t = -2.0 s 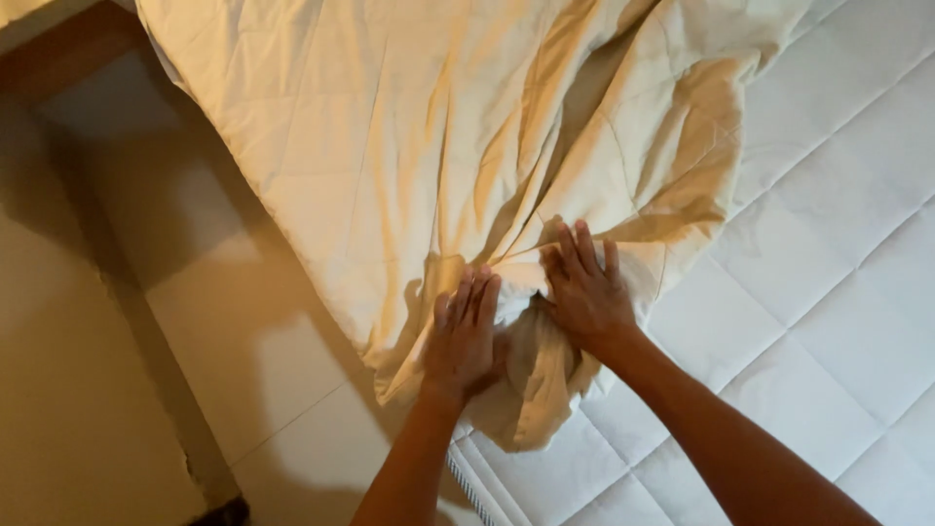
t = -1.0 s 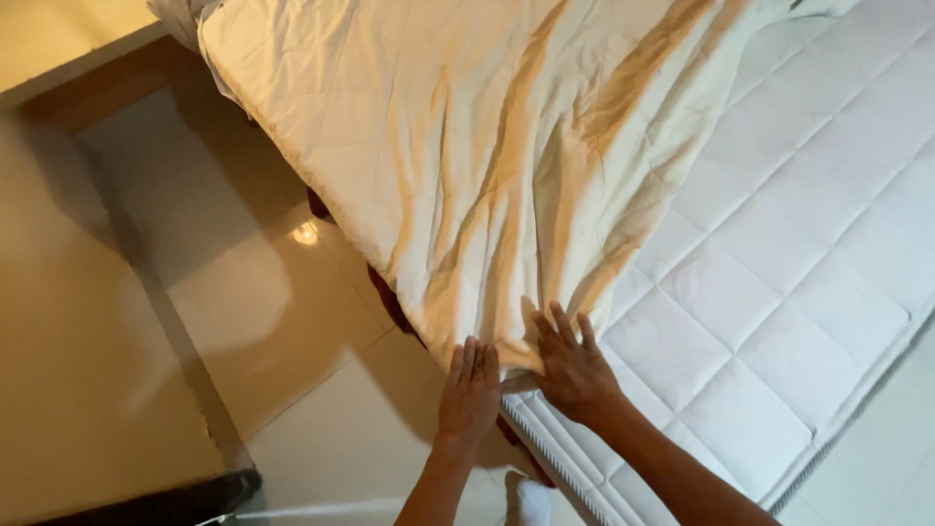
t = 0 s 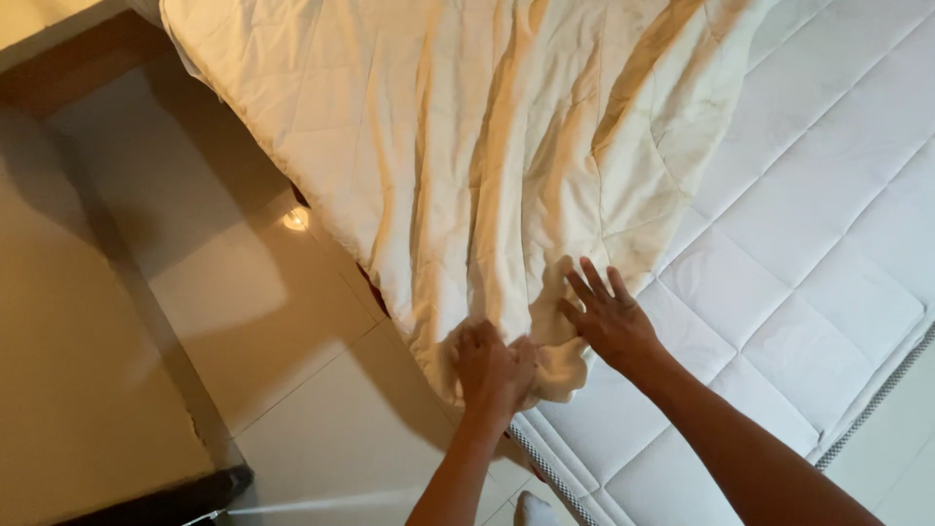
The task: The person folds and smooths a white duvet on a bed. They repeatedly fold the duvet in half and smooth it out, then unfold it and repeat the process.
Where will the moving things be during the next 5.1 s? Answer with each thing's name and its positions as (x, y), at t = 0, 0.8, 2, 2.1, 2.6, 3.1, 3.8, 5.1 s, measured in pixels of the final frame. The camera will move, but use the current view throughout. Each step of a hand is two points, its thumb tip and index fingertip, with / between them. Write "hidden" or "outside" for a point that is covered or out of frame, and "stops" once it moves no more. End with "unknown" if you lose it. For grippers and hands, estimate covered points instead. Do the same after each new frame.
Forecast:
white quilted duvet: (467, 131) (486, 114) (525, 50) (535, 51) (557, 52) (513, 11) stops
left hand: (535, 336)/(481, 317) (537, 359)/(523, 326) (560, 284)/(545, 276) (574, 289)/(561, 280) (604, 292)/(592, 281) (651, 246)/(611, 200) (788, 92)/(737, 18) (659, 127)/(621, 99)
right hand: (585, 321)/(563, 296) (604, 338)/(578, 300) (583, 240)/(571, 227) (598, 245)/(582, 231) (646, 266)/(636, 254) (712, 205)/(710, 152) (928, 68)/outside (692, 91)/(671, 53)

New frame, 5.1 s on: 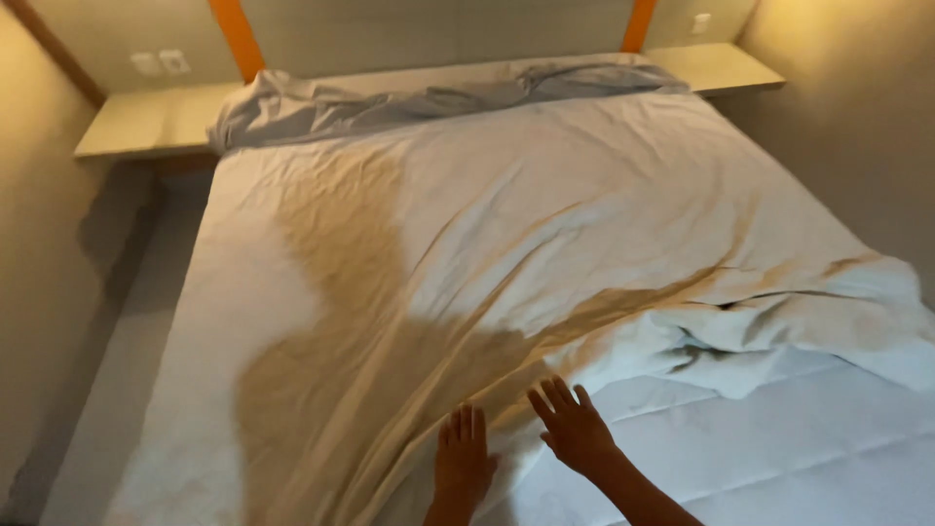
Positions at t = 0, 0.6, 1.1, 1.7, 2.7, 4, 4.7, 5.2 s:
white quilted duvet: (497, 256) (463, 292) (484, 283) (491, 285) (486, 301) (476, 292) (498, 278) (489, 272)
left hand: (500, 455)/(477, 407) (499, 453)/(486, 429) (535, 522)/(522, 502) (488, 462)/(482, 453) (529, 435)/(512, 395) (498, 399)/(487, 375) (518, 469)/(505, 456) (492, 417)/(481, 402)
right hand: (544, 438)/(535, 390) (542, 426)/(527, 402) (581, 493)/(562, 463) (552, 441)/(548, 426) (563, 431)/(546, 391) (555, 357)/(546, 338) (599, 418)/(597, 412) (574, 366)/(563, 346)

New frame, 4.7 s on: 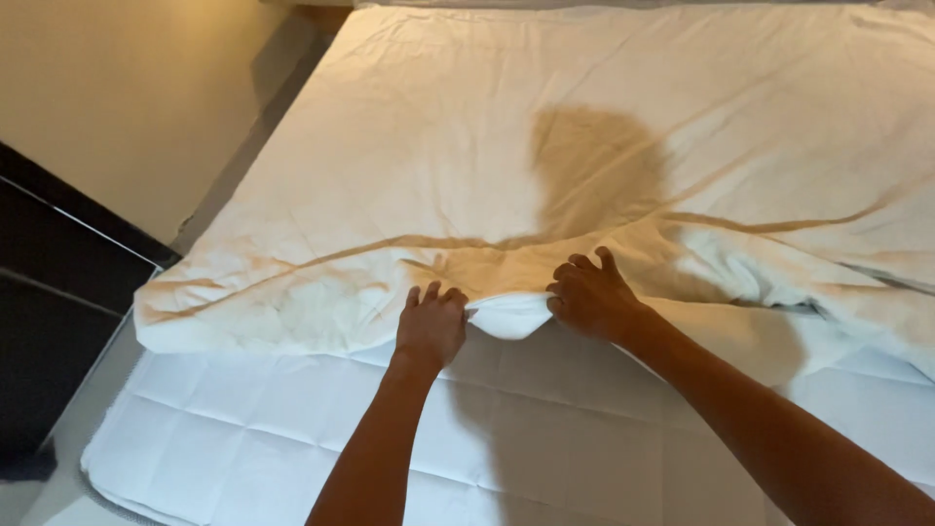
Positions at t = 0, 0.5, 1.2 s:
white quilted duvet: (548, 175) (545, 163) (539, 192)
left hand: (464, 316)/(461, 305) (468, 275)/(466, 261) (549, 314)/(521, 250)
right hand: (558, 303)/(562, 301) (567, 261)/(565, 240) (564, 279)/(571, 244)

